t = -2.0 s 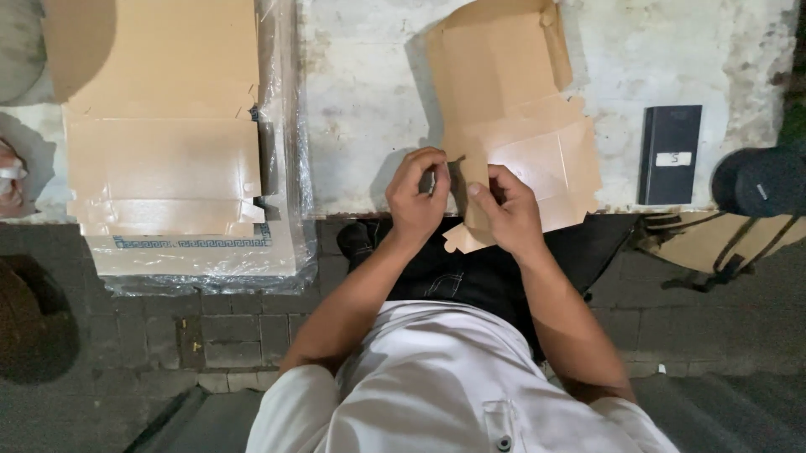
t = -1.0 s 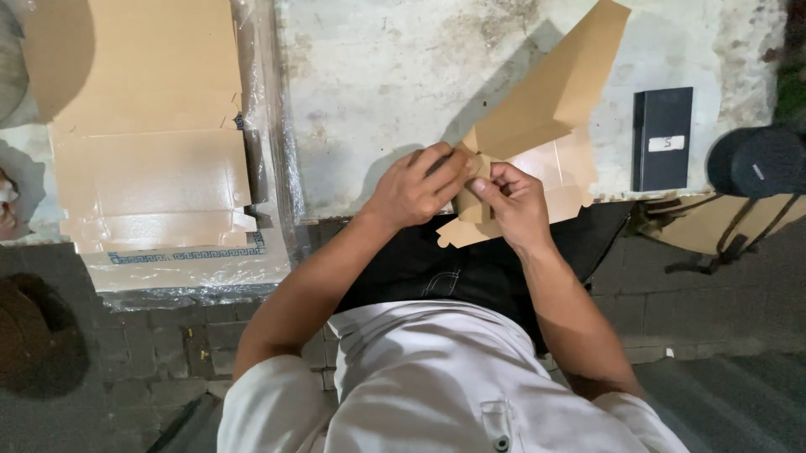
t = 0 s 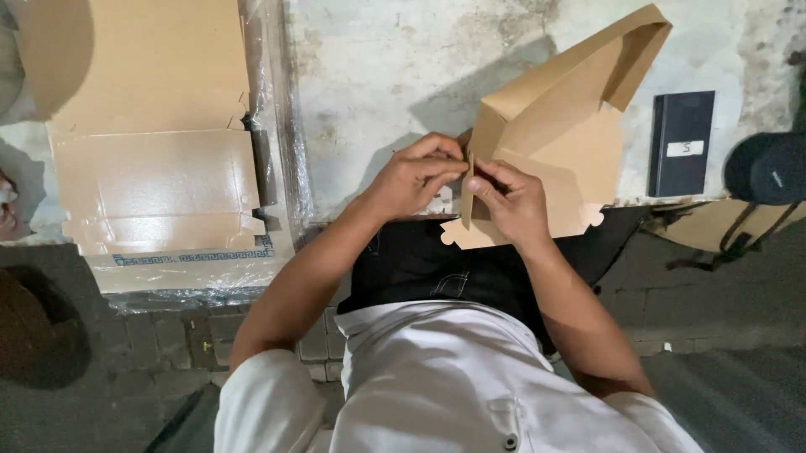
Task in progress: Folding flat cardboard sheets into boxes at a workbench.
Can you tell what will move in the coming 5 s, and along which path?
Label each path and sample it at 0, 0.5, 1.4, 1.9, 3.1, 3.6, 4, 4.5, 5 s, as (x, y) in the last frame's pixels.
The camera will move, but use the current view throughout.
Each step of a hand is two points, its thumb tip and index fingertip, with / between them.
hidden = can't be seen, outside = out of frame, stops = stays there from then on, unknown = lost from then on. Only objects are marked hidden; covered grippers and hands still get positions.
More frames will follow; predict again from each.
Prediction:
brown cardboard box blank: (552, 141) (548, 133) (532, 193) (536, 206) (515, 146) (516, 153) (564, 99) (558, 70) (520, 75)
left hand: (461, 176)/(472, 166) (478, 164)/(473, 132) (507, 196)/(506, 145) (504, 195)/(498, 175) (468, 118)/(465, 113) (475, 115)/(469, 113) (485, 116)/(443, 56) (531, 186)/(536, 173) (489, 141)/(484, 128)
right hand: (469, 182)/(475, 163) (500, 185)/(506, 160) (559, 163)/(566, 167) (560, 161)/(555, 163) (580, 165)/(581, 134) (550, 169)/(567, 146) (584, 124)/(591, 126) (578, 127)/(580, 136) (546, 142)/(549, 145)

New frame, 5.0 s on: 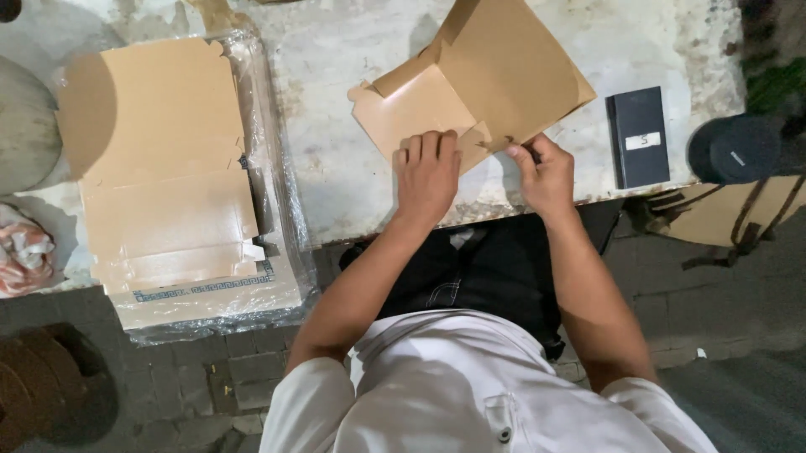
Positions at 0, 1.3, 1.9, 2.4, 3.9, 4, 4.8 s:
brown cardboard box blank: (476, 91) (435, 107) (439, 107) (439, 109) (441, 103) (436, 103) (425, 140)
left hand: (457, 151)/(451, 140) (477, 153)/(479, 150) (476, 155)/(475, 155) (482, 156)/(479, 155) (481, 155)/(480, 159) (483, 155)/(482, 158) (487, 180)/(486, 150)
right hand: (513, 146)/(516, 149) (497, 148)/(487, 145) (500, 156)/(493, 154) (497, 147)/(506, 153) (485, 151)/(501, 144) (484, 150)/(497, 145) (480, 158)/(481, 136)

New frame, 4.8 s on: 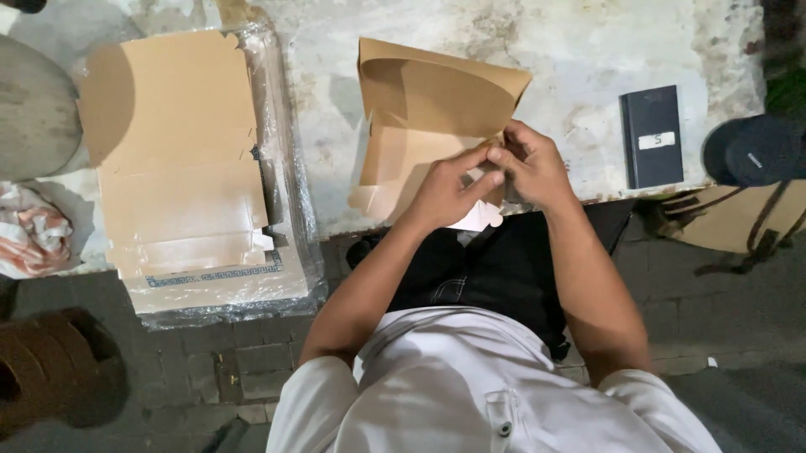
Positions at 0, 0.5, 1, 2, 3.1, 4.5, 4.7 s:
brown cardboard box blank: (435, 132) (485, 111) (490, 98) (470, 84) (477, 122) (510, 120) (510, 115)
left hand: (496, 173)/(495, 144) (415, 157)/(408, 127) (402, 155)/(396, 135) (462, 184)/(456, 178) (446, 152)/(455, 154) (444, 184)/(453, 171) (441, 178)/(451, 161)
right hand: (489, 152)/(491, 130) (532, 107)/(542, 78) (580, 117)/(628, 83) (502, 169)/(509, 145) (476, 168)/(471, 157) (476, 175)/(472, 175) (474, 169)/(470, 165)

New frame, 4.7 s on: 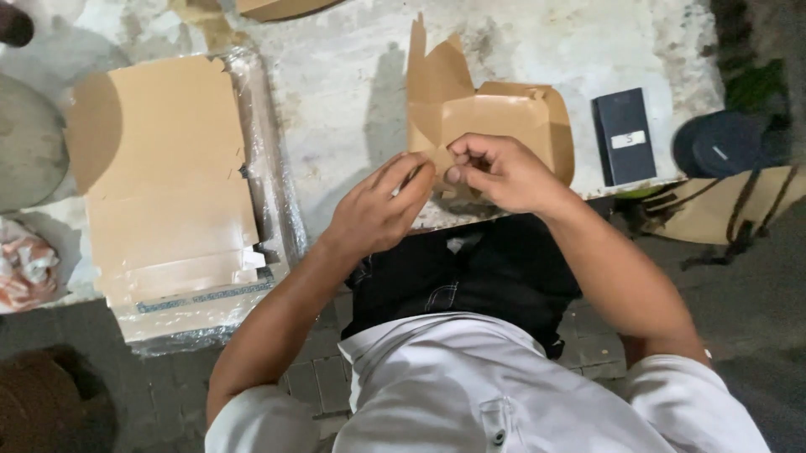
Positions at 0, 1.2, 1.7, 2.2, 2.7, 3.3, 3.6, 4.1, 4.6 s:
brown cardboard box blank: (485, 123) (494, 129) (497, 134) (504, 131) (448, 131) (448, 134) (451, 141) (443, 147) (433, 136)
left hand: (423, 185)/(431, 169) (432, 191)/(436, 188) (439, 193)/(427, 152) (439, 186)/(448, 183) (419, 176)/(362, 134) (432, 228)/(380, 174) (428, 212)/(411, 211) (430, 220)/(412, 221) (422, 210)/(415, 211)
right hand: (455, 176)/(451, 173) (450, 187)/(450, 159) (445, 187)/(450, 180) (449, 193)/(461, 171) (476, 204)/(475, 207) (494, 215)/(508, 218) (490, 209)/(509, 200) (481, 202)/(505, 182) (492, 197)/(495, 195)

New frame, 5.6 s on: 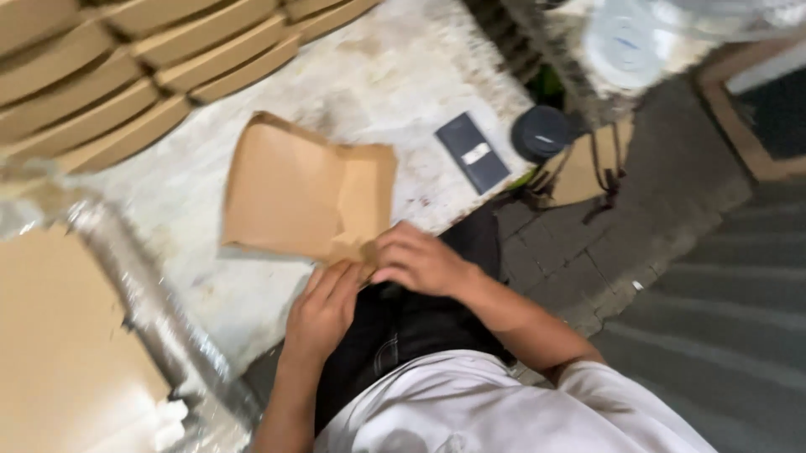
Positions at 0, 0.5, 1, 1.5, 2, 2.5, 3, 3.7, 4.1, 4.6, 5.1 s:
brown cardboard box blank: (309, 195) (315, 218) (321, 219) (318, 221) (313, 219) (311, 222) (311, 227) (291, 241) (304, 218) stops
left hand: (357, 279)/(362, 261) (367, 237)/(370, 253) (372, 237)/(374, 249) (371, 242)/(369, 257) (372, 244)/(369, 248) (370, 244)/(362, 237) (366, 247)/(364, 238) (368, 257)/(373, 230) (341, 270)/(315, 251) (301, 302)/(242, 273) (291, 304)/(239, 272)
right hand: (375, 280)/(382, 266) (371, 248)/(374, 224) (382, 225)/(399, 219) (378, 230)/(394, 232) (381, 230)/(392, 223) (376, 234)/(378, 225) (373, 238)/(371, 225) (382, 234)/(376, 217) (398, 211)/(401, 197) (381, 239)/(377, 207) (384, 264)/(381, 235)

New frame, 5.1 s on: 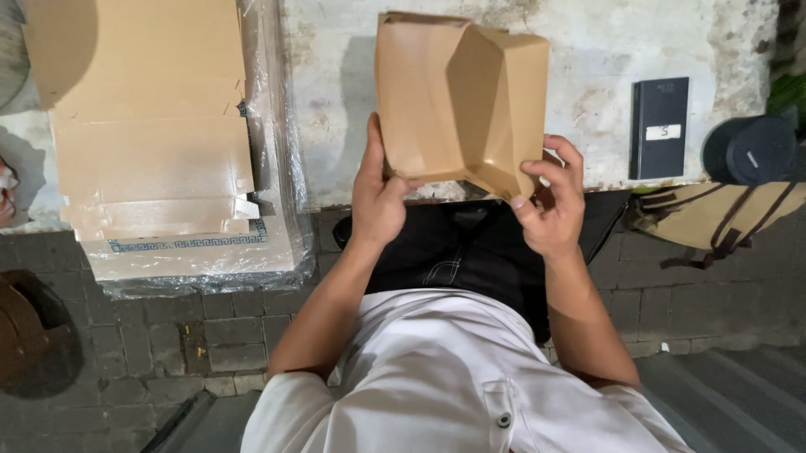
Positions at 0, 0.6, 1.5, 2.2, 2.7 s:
brown cardboard box blank: (462, 103) (476, 97) (479, 101) (478, 101) (488, 97)
left hand: (400, 177)/(371, 118) (425, 175)/(392, 123) (440, 183)/(419, 131) (444, 184)/(433, 131) (453, 185)/(446, 131)
right hand: (517, 193)/(531, 162) (508, 183)/(520, 154) (480, 188)/(494, 165) (462, 195)/(479, 163) (475, 178)/(480, 153)

